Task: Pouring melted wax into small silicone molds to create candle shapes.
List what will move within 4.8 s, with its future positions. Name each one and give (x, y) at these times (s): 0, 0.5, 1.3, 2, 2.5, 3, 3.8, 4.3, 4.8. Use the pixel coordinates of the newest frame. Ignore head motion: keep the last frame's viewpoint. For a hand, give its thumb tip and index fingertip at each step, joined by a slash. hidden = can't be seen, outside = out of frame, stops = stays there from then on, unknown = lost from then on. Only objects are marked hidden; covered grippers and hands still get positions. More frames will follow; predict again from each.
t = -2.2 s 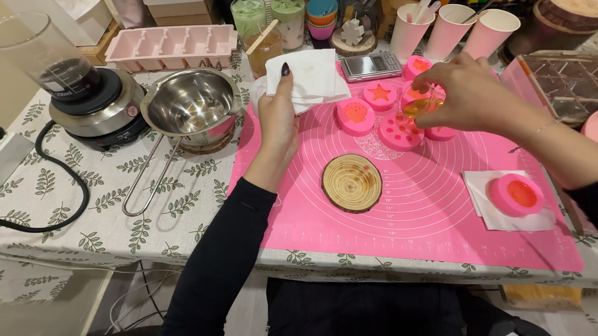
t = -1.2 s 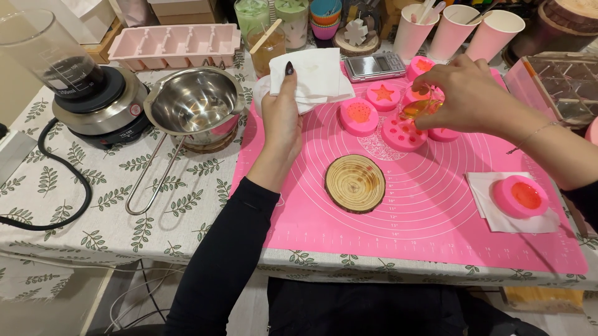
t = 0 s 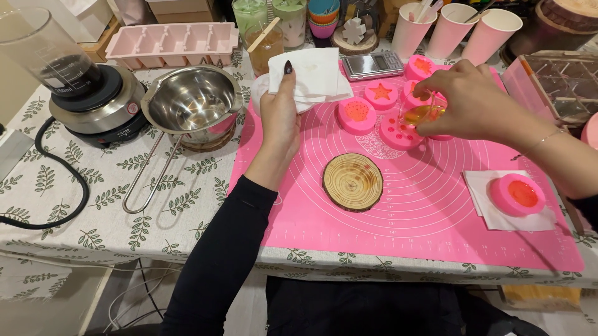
small glass beaker of yellow wax: (423, 113) (420, 113) (422, 110) (426, 118) (424, 118) (427, 117) (437, 115) stops
right hand: (422, 132)/(421, 96) (420, 133)/(418, 95) (422, 128)/(420, 92) (426, 139)/(422, 103) (424, 140)/(422, 103) (426, 139)/(424, 101) (434, 136)/(430, 99) (435, 141)/(431, 103) (434, 142)/(430, 103)

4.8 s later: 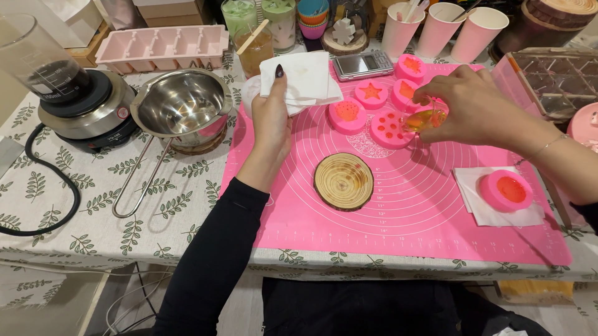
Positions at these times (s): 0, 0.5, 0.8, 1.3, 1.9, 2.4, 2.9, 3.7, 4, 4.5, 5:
small glass beaker of yellow wax: (425, 118) (428, 115) (428, 115) (427, 115) (432, 99) (409, 91) (390, 99) (364, 178) (355, 171) (357, 166) (361, 171)
folded white paper tissue: (300, 80) (300, 80) (300, 80) (301, 81) (321, 88) (371, 83) (337, 100) (328, 177) (285, 200) (237, 182) (447, 215)
left hand: (281, 75)/(292, 71) (280, 75)/(292, 72) (280, 74)/(292, 70) (281, 76)/(293, 73) (304, 85)/(315, 81) (356, 77)/(379, 79) (318, 96)/(340, 91) (326, 191)/(335, 213) (259, 213)/(285, 211) (203, 208)/(216, 180) (417, 215)/(429, 221)
right hand: (425, 141)/(420, 101) (425, 140)/(421, 100) (425, 139)/(421, 99) (424, 140)/(420, 100) (435, 97)/(434, 71) (409, 101)/(415, 64) (382, 125)/(401, 81) (361, 190)/(376, 152) (349, 180)/(370, 145) (352, 185)/(385, 131) (511, 201)/(471, 189)

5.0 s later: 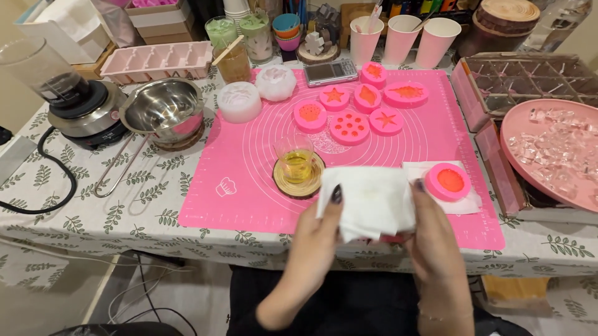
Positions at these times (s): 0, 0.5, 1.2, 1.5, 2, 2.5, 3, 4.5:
folded white paper tissue: (367, 201) (380, 174) (390, 188) (395, 183) (393, 177) (384, 191) (400, 181) (245, 156)
left hand: (336, 199)/(353, 207) (353, 168)/(372, 174) (356, 181)/(371, 162) (358, 184)/(367, 165) (353, 183)/(366, 171) (354, 187)/(369, 169) (358, 193)/(373, 173) (225, 159)/(229, 148)
right hand: (418, 187)/(393, 179) (400, 177)/(403, 165) (413, 170)/(410, 170) (417, 168)/(418, 166) (421, 160)/(422, 158) (404, 183)/(400, 173) (411, 177)/(428, 154) (300, 163)/(319, 134)

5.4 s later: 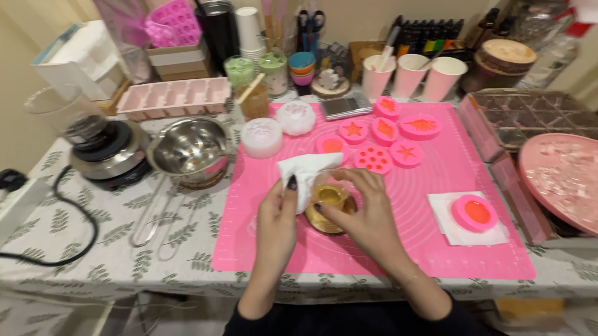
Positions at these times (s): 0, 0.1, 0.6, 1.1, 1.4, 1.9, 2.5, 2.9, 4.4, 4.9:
small glass beaker of yellow wax: (330, 194) (334, 193) (329, 191) (302, 199) (306, 195) (376, 178) (454, 180) (532, 203) (552, 190) (422, 133)
folded white paper tissue: (306, 175) (307, 174) (305, 178) (281, 185) (281, 190) (245, 216) stops
round wood slice coaster: (329, 211) (329, 211) (329, 211) (329, 211) (329, 211) (329, 211) (329, 211) (341, 207) (455, 150) (455, 150)
left hand: (293, 186)/(305, 176) (297, 189)/(308, 178) (300, 197)/(309, 186) (281, 205)/(291, 195) (282, 215)/(290, 203) (226, 229)/(228, 216) (269, 254)/(238, 226) (361, 235)/(325, 174) (373, 130)/(379, 93) (177, 49)/(180, 43)
right hand: (328, 207)/(338, 176) (327, 208)/(340, 173) (326, 204)/(341, 169) (306, 213)/(316, 177) (310, 207)/(324, 170) (374, 183)/(390, 162) (449, 175)/(466, 156) (530, 201)/(536, 172) (530, 188)/(532, 157) (430, 139)/(440, 113)

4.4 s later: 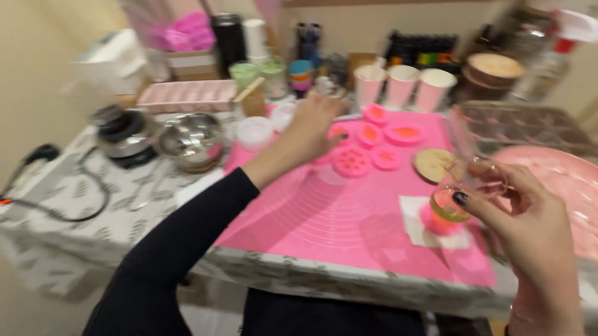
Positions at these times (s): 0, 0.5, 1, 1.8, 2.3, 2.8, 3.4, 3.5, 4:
small glass beaker of yellow wax: (460, 194) (392, 147) (384, 181) (394, 194) (384, 174) (403, 191) (410, 198) (408, 199) (405, 198)
pink multi-cavity silicone tray mold: (183, 36) (183, 36) (193, 43) (191, 18) (212, 70) (248, 161) (295, 252) (294, 238) (302, 229)
left hand: (342, 136)/(348, 103) (190, 56)/(194, 51) (196, 42)/(172, 37) outside unknown
right hand: (466, 198)/(475, 170) (396, 150)/(409, 126) (393, 183)/(402, 155) (410, 184)/(405, 177) (387, 181)/(396, 154) (398, 187)/(415, 171) (412, 198)/(424, 178) (411, 200)/(421, 179) (406, 200)/(417, 180)

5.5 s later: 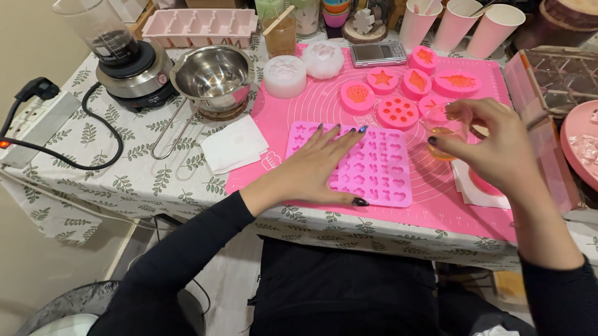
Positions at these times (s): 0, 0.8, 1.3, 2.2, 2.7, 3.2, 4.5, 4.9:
small glass beaker of yellow wax: (445, 136) (421, 135) (418, 133) (422, 143) (421, 143) (426, 140) (425, 148) (429, 147)
left hand: (355, 204)/(362, 132) (357, 185)/(354, 114) (359, 187)/(354, 114) (358, 187)/(354, 115) (358, 187)/(354, 115) (359, 185)/(364, 122) (383, 184)/(363, 136) (383, 185)/(362, 137)
right hand: (439, 137)/(452, 110) (412, 149)/(420, 115) (413, 148)/(421, 116) (415, 162)/(419, 123) (414, 162)/(418, 123) (417, 158)/(423, 123) (420, 168)/(419, 131) (424, 166)/(424, 130)

